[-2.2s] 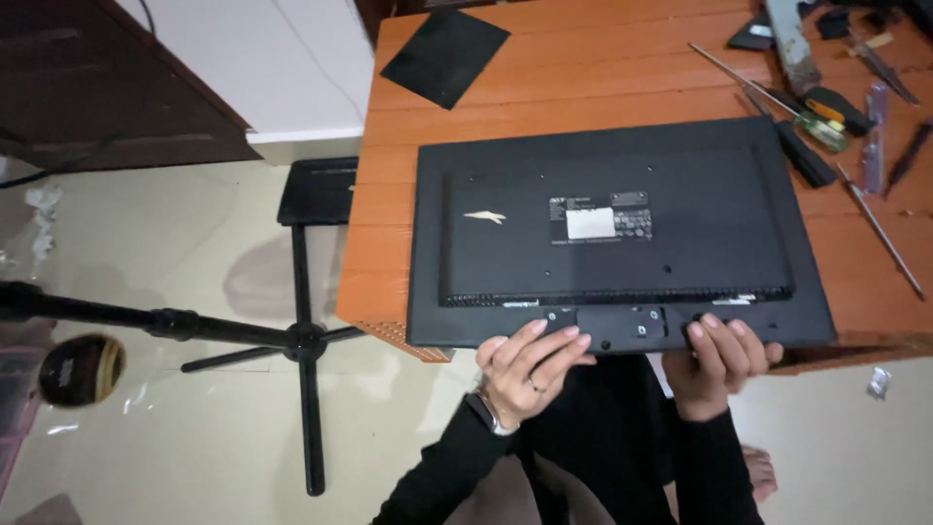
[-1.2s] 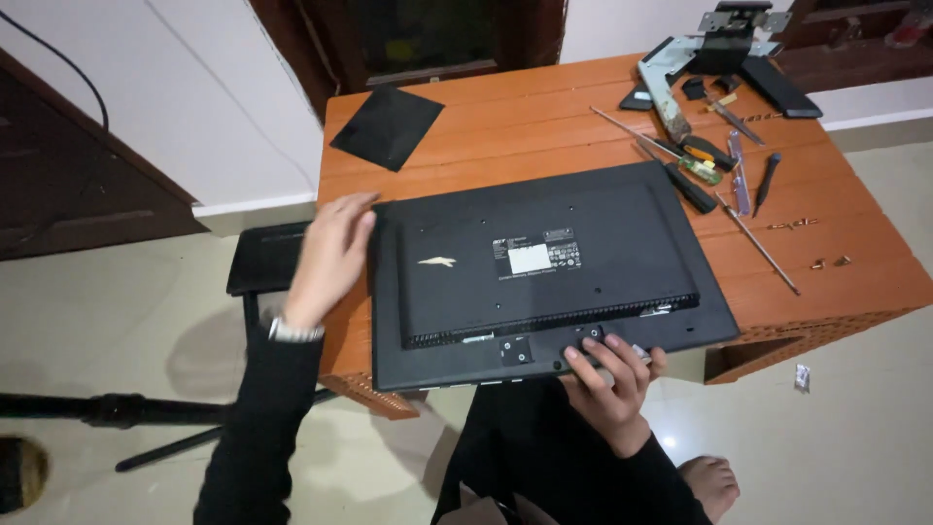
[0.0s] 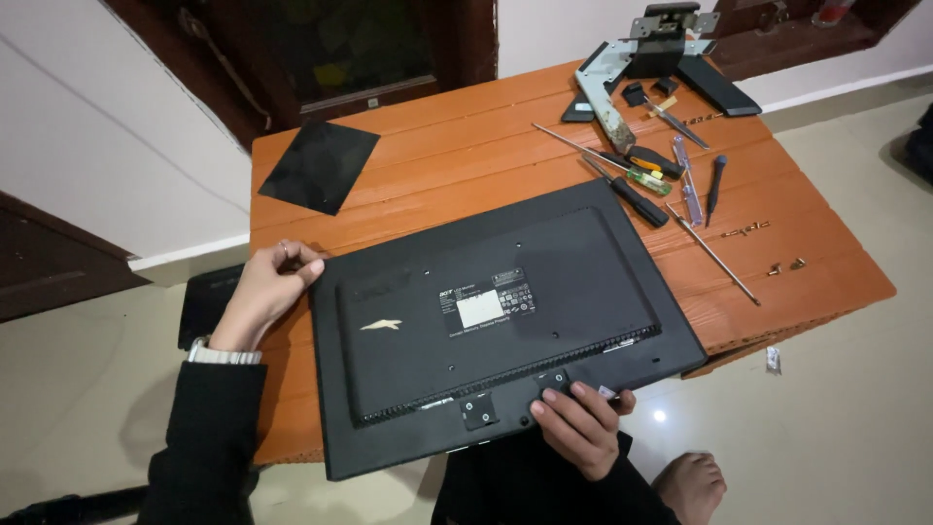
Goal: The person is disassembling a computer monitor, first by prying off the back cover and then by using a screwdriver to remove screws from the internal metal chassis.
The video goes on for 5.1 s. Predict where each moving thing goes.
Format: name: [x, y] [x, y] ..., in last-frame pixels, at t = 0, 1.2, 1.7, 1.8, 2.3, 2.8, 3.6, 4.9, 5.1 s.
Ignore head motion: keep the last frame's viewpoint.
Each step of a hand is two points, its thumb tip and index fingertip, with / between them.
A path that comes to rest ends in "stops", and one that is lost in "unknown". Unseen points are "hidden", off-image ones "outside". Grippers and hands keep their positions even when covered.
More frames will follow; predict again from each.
black computer monitor: [493, 324] [442, 346] [445, 345] [446, 345] [440, 350] [442, 340] [446, 335] [432, 320] [463, 298]
left hand: [320, 263]/[324, 272] [250, 341]/[262, 329] [236, 343]/[263, 324] [236, 343]/[262, 325] [232, 360]/[246, 339] [238, 379]/[247, 356] [329, 460]/[256, 391] [394, 481]/[454, 441] [409, 461]/[454, 431]
right hand: [553, 416]/[535, 408] [526, 421]/[511, 403] [509, 431]/[511, 401] [496, 445]/[510, 403] [511, 429]/[513, 400] [529, 391]/[527, 371] [538, 421]/[563, 346] [646, 266]/[639, 251] [629, 337]/[618, 303]

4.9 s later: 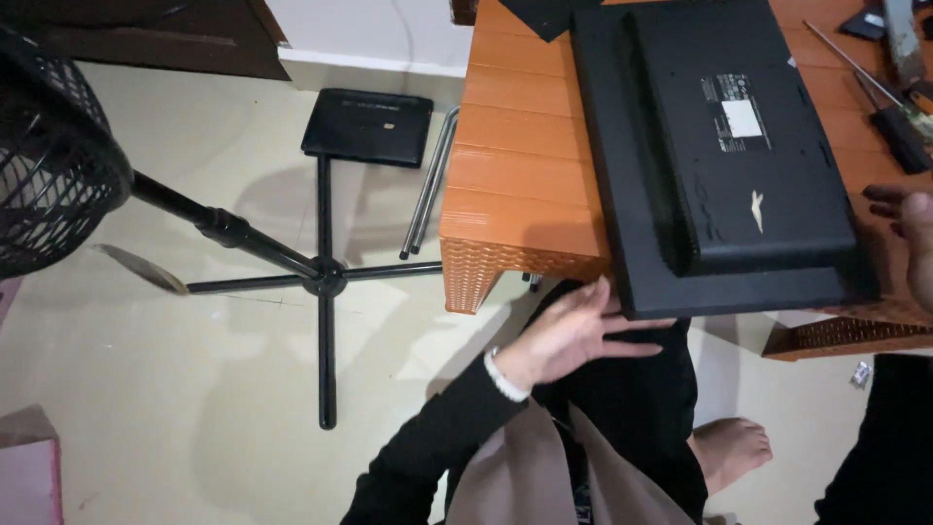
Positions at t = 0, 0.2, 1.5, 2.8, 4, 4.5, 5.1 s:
black computer monitor: [717, 146] [719, 150] [747, 148] [708, 148] [708, 146] [668, 160] [639, 158]
left hand: [605, 284]/[655, 278] [627, 272]/[661, 269] [650, 275]/[637, 271] [628, 283]/[651, 318] [664, 293]/[673, 281] [533, 296]/[565, 279] [637, 340]/[648, 328]
right hand: [902, 197]/[875, 189] [868, 252]/[860, 220] [777, 291]/[758, 281] [782, 310]/[751, 323] [684, 307]/[684, 297] [664, 357]/[703, 343] [666, 295]/[660, 277]

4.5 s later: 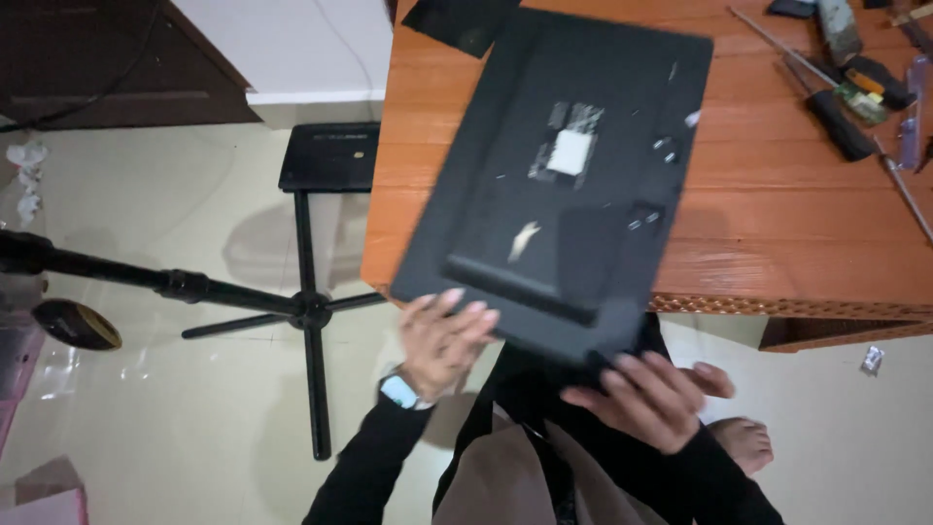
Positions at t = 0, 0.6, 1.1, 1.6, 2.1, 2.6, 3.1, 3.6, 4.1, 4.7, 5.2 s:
black computer monitor: [561, 182] [525, 187] [516, 219] [505, 237] [502, 233] [535, 208] [589, 174] [579, 176] [549, 183] [496, 177] [497, 179]
left hand: [450, 331]/[480, 310] [542, 371]/[544, 361] [429, 404]/[428, 386] [357, 384]/[359, 366] [310, 332]/[306, 291] [320, 239]/[324, 210] [394, 145]/[383, 134] [556, 279]/[573, 252] [557, 336]/[570, 332] [466, 373]/[464, 343] [448, 374]/[451, 338]
right hand: [575, 385]/[608, 370] [572, 321]/[563, 304] [492, 371]/[483, 356] [746, 289]/[754, 235] [677, 307]/[697, 274] [695, 308]/[716, 292] [722, 290]/[743, 290] [686, 317]/[687, 307] [602, 339]/[612, 309] [602, 299]/[611, 273] [600, 303]/[605, 293]

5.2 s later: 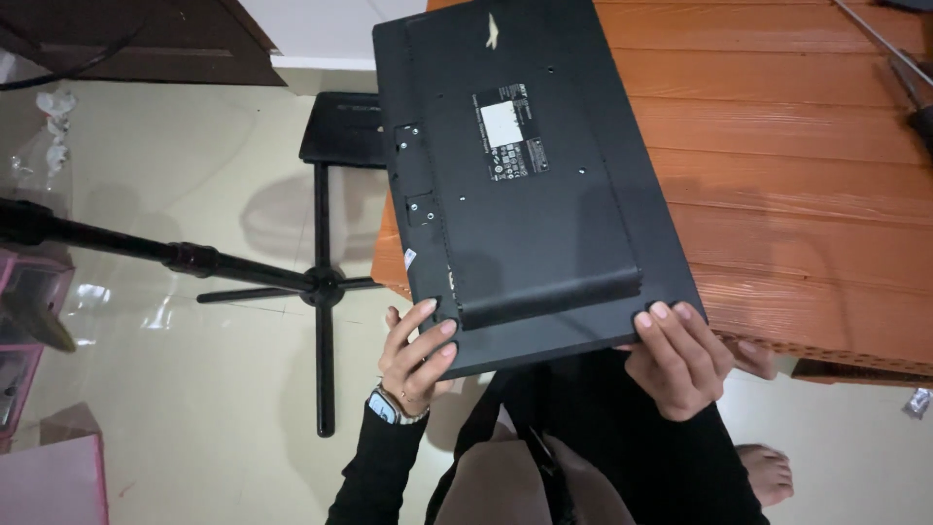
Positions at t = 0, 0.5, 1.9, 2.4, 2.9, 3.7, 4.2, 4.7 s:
black computer monitor: [529, 178] [528, 183] [535, 172] [644, 150] [635, 146] [648, 136] [642, 138] [640, 140]
left hand: [455, 390]/[462, 351] [427, 378]/[433, 341] [530, 350]/[548, 344] [657, 333]/[680, 302] [611, 334]/[623, 316] [567, 328]/[569, 302] [561, 320]/[564, 302] [564, 333]/[564, 308]
right hand: [632, 328]/[638, 317] [620, 347]/[625, 333] [694, 325]/[664, 328] [685, 340]/[721, 312] [650, 313]/[686, 301] [602, 309]/[600, 299] [598, 308]/[586, 301] [596, 312]/[586, 307]

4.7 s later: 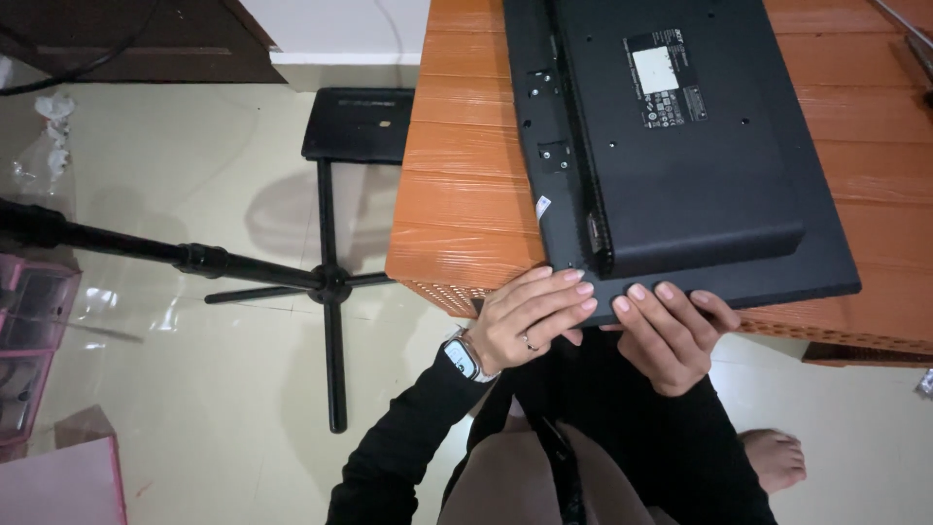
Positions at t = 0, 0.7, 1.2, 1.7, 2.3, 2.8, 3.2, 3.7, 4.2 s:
black computer monitor: [674, 131] [704, 148] [707, 150] [714, 162] [713, 212] [689, 198] [683, 196] [678, 200] [679, 170]
left hand: [599, 330]/[600, 305] [640, 357]/[665, 354] [528, 175]/[550, 127] [517, 64]/[491, 16] [493, 167]/[464, 130] [485, 264]/[431, 246] [502, 298]/[433, 249] [493, 302]/[451, 236] [492, 264]/[451, 204]
right hand: [626, 307]/[615, 302] [657, 360]/[694, 332] [604, 360]/[642, 342] [654, 367]/[669, 373] [775, 427]/[794, 434] [887, 365]/[886, 366] [885, 346]/[845, 325] [806, 335]/[831, 313] [924, 303]/[903, 289]

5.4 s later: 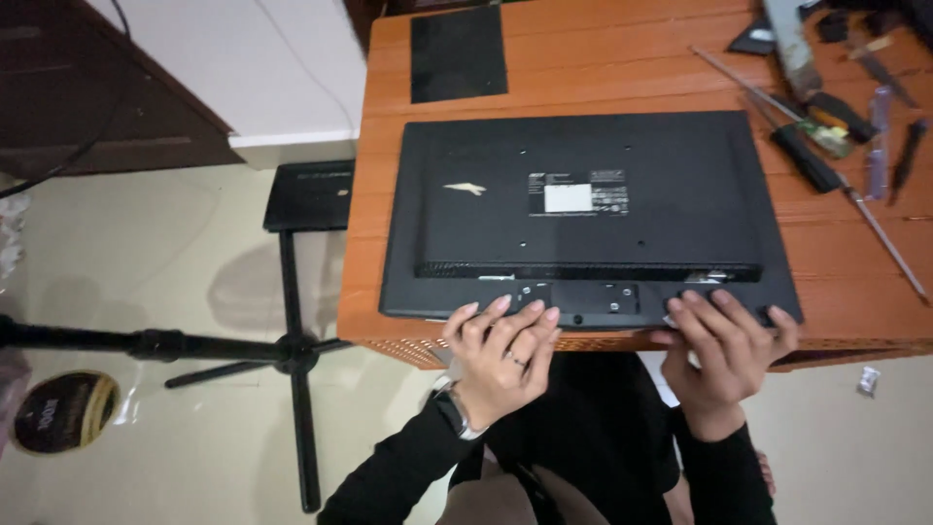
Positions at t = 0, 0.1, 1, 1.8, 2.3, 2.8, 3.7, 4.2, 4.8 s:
orange plastic table: [659, 157] [659, 157] [659, 157] [659, 157] [659, 157] [659, 157] [664, 182] stops
left hand: [550, 326]/[556, 316] [556, 331]/[557, 316] [542, 350]/[557, 317] [545, 335]/[557, 317] [545, 333]/[555, 318] [538, 340]/[542, 324] [544, 350]/[545, 331] [538, 345]/[524, 336] [547, 339]/[529, 329]
right hand: [664, 322]/[668, 306] [654, 326]/[648, 317] [639, 347]/[625, 328] outside outside outside outside stops

